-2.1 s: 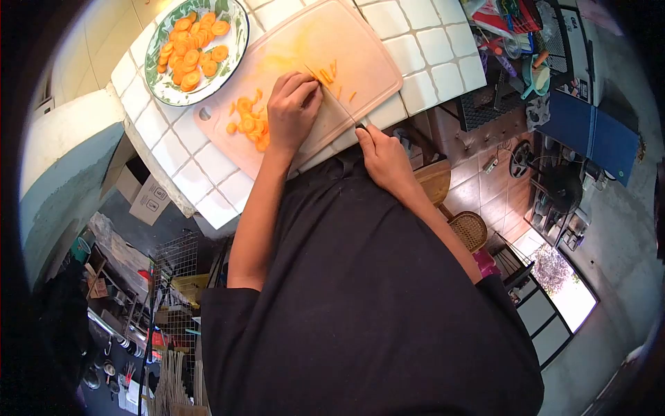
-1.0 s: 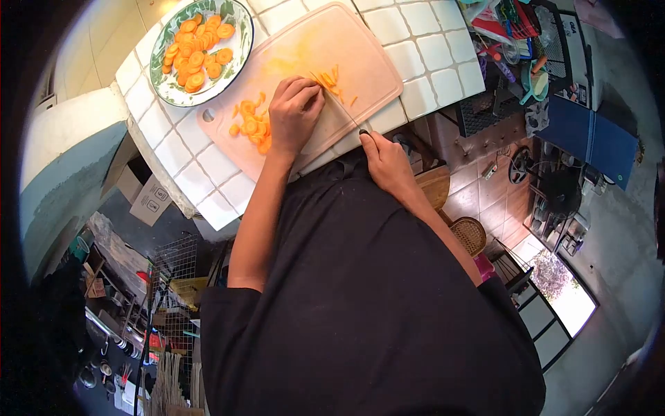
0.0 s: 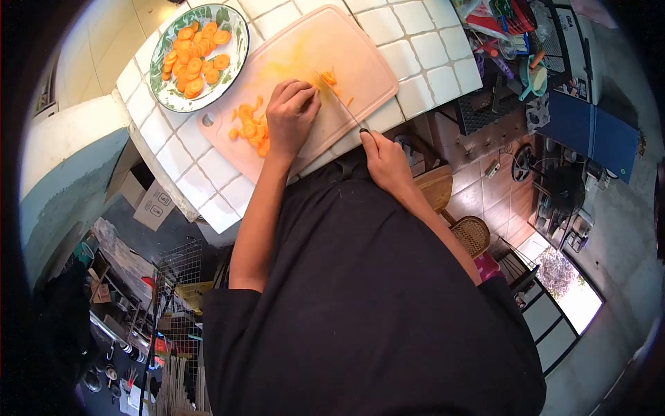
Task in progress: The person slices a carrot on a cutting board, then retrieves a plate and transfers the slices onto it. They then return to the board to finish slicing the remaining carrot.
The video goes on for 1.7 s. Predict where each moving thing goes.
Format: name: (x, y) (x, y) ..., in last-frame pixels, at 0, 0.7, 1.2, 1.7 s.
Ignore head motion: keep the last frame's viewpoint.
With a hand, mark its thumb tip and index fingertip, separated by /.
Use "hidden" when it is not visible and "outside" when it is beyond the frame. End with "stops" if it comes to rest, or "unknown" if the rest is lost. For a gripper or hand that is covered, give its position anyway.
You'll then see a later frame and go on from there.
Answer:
black-handled kitchen knife: (347, 110) (336, 109) (331, 98) (335, 109)
left hand: (314, 94)/(313, 91) (315, 94)/(313, 90) (286, 94)/(284, 86) (300, 105)/(303, 89)
right hand: (361, 135)/(366, 146) (355, 127)/(360, 137) (351, 125)/(356, 131) (353, 130)/(367, 128)

